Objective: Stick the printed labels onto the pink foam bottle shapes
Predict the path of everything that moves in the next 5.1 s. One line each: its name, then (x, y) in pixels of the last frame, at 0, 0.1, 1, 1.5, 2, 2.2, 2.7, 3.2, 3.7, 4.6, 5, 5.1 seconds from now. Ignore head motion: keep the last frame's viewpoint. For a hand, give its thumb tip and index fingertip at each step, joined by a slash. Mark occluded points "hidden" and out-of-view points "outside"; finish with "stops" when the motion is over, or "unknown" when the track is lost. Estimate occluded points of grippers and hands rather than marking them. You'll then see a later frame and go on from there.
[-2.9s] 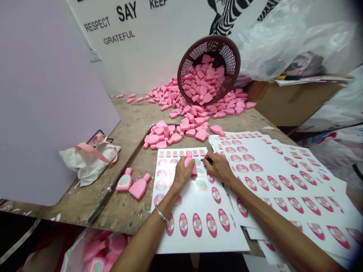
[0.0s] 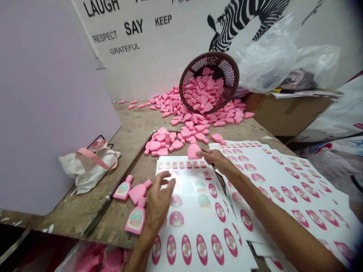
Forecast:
pink foam bottle: (194, 150) (189, 173) (194, 186) (193, 186) (191, 185) (190, 184) (192, 186) (192, 186) (192, 186) (124, 193) (118, 212) (118, 212)
pink foam bottle: (218, 138) (218, 138) (218, 138) (218, 138) (218, 138) (218, 138) (218, 138) (218, 138) (218, 138) (218, 137) (210, 157) (209, 192)
black tweezers: hidden hidden (214, 182) (214, 182) (213, 184) (228, 177) hidden hidden hidden (225, 141) (226, 156) (226, 186)
pale green label: (200, 186) (200, 186) (200, 186) (200, 186) (203, 189) (210, 178) (194, 191) (193, 190) (193, 189) (136, 207) (117, 213) (117, 213)
left hand: (174, 179)/(172, 175) (187, 178)/(189, 177) (198, 181)/(196, 181) (197, 180)/(195, 181) (194, 179)/(193, 179) (190, 178)/(192, 179) (179, 178)/(197, 178) (179, 178)/(198, 179) (185, 180)/(196, 179) (126, 190)/(118, 187) (182, 193)/(180, 174) (204, 205)/(203, 186)
right hand: (196, 154)/(201, 158) (197, 172)/(200, 178) (209, 180)/(211, 182) (208, 180)/(210, 182) (206, 184)/(211, 184) (214, 176)/(219, 180) (202, 185)/(199, 183) (201, 185)/(199, 183) (200, 184)/(199, 183) (219, 143)/(223, 143) (217, 159)/(221, 163) (218, 186)/(224, 191)

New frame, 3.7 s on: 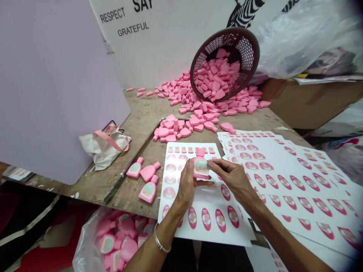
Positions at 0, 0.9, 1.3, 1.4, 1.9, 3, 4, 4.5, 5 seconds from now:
pink foam bottle: (200, 166) (136, 170) (132, 186) stops
pink foam bottle: (227, 127) (228, 125) (218, 142) (217, 172) (207, 181) (202, 179) stops
black tweezers: hidden (235, 129) (236, 142) (233, 169) (223, 177) (230, 179) hidden hidden hidden
pale green label: (201, 168) (149, 182) (131, 186) stops
pale green label: (211, 181) (211, 181) (211, 181) hidden hidden (212, 181) (205, 178) stops
left hand: (194, 160)/(204, 160) (138, 167)/(131, 165) (190, 172)/(189, 155) (210, 183)/(211, 167) (213, 179)/(209, 179) (190, 171)/(205, 172) stops
right hand: (208, 164)/(206, 165) (228, 131)/(233, 131) (226, 144)/(229, 149) (225, 168)/(230, 173) (221, 176)/(221, 177) (219, 176)/(218, 175) (212, 172)/(212, 176) stops

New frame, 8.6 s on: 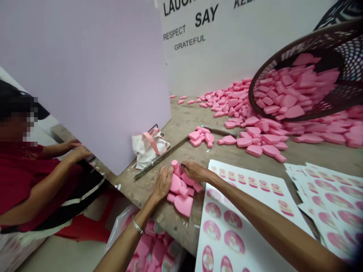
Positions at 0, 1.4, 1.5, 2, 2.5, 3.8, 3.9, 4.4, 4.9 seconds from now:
pink foam bottle: hidden (221, 244) (226, 249) (233, 252) (238, 242) (253, 251) (257, 253) (257, 256) outside
printed label sheet: (250, 223) (262, 247) (262, 247) outside outside outside stops
black tweezers: (183, 166) outside outside outside hidden outside outside outside (289, 257)
pale green label: hidden hidden hidden hidden (277, 261) (264, 256) (262, 257) (255, 258) outside
left hand: (173, 168)/(177, 172) (231, 246)/(228, 239) (236, 249)/(231, 242) (251, 253)/(241, 246) (258, 247)/(245, 240) (236, 227)/(252, 236) (236, 227)/(259, 238) (242, 232)/(260, 243) (216, 259)/(214, 256)
right hand: (180, 170)/(180, 166) outside/(325, 268) outside outside outside (288, 262)/(280, 245) (281, 264)/(274, 249) (277, 263)/(270, 249) (259, 251)/(265, 232)

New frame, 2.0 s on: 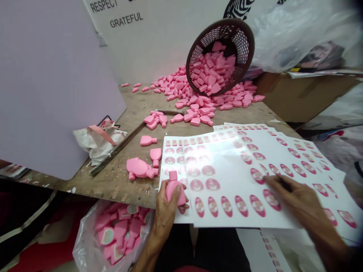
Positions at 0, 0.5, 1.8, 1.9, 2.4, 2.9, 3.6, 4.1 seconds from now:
pink foam bottle: (175, 190) (179, 183) (188, 184) (189, 184) (188, 185) (163, 207) hidden hidden
pink foam bottle: hidden hidden hidden hidden hidden hidden (143, 161) (202, 183)
printed label sheet: (235, 180) (267, 167) (249, 165) stops
black tweezers: (284, 184) hidden (215, 184) (214, 185) (211, 187) (205, 178) (224, 177) (225, 180)
pale green label: hidden (200, 183) (194, 184) (193, 185) (189, 187) (166, 213) hidden hidden
left hand: (183, 185)/(181, 185) (189, 179)/(185, 181) (176, 174)/(189, 177) (175, 174)/(192, 176) (177, 174)/(191, 178) (160, 199)/(164, 199) (148, 166)/(148, 159) (208, 178)/(208, 180)
right hand: (264, 179)/(266, 181) (289, 168)/(287, 171) (201, 179)/(201, 174) (198, 182)/(198, 177) (196, 183)/(196, 179) (190, 182)/(196, 171) (219, 174)/(219, 175) (220, 178)/(222, 180)

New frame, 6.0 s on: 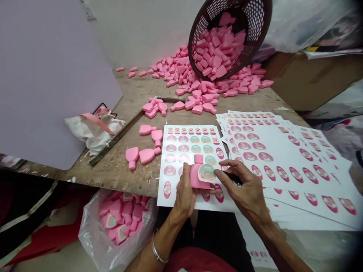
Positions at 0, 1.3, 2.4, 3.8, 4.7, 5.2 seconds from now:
pink foam bottle: (199, 174) (198, 186) hidden hidden hidden hidden
pink foam bottle: (132, 156) (132, 156) (173, 169) (185, 165) (181, 172) (179, 176)
black tweezers: (233, 177) (212, 169) (212, 156) (211, 167) (209, 167) (203, 162)
pale green label: (207, 174) (199, 191) hidden hidden hidden hidden
pale green label: (209, 158) (209, 158) (209, 158) (189, 167) (188, 167) (180, 178)
left hand: (186, 163)/(203, 165) (209, 195)/(203, 183) (177, 164)/(173, 162) (173, 154)/(189, 155) unknown
right hand: (216, 171)/(221, 167) (198, 174)/(208, 162) (208, 156)/(209, 156) (196, 164)/(195, 159) (194, 165)/(195, 161) (186, 171)/(197, 154)

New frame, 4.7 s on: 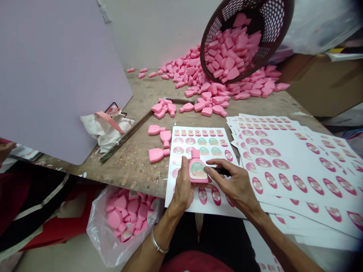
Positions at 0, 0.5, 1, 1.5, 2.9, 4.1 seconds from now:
pink foam bottle: (157, 155) (157, 155) (160, 153) (211, 162) (212, 165) hidden
black tweezers: (222, 171) (215, 166) (243, 158) (234, 158) (236, 167) (232, 176)
pale green label: (199, 170) (191, 180) hidden hidden hidden hidden
pale green label: hidden hidden (220, 162) (220, 162) (212, 166) hidden
right hand: (206, 168)/(207, 164) (196, 174)/(208, 157) (235, 157)/(235, 155) (229, 158)/(230, 159) (222, 161)/(218, 161) (220, 177)/(220, 172)

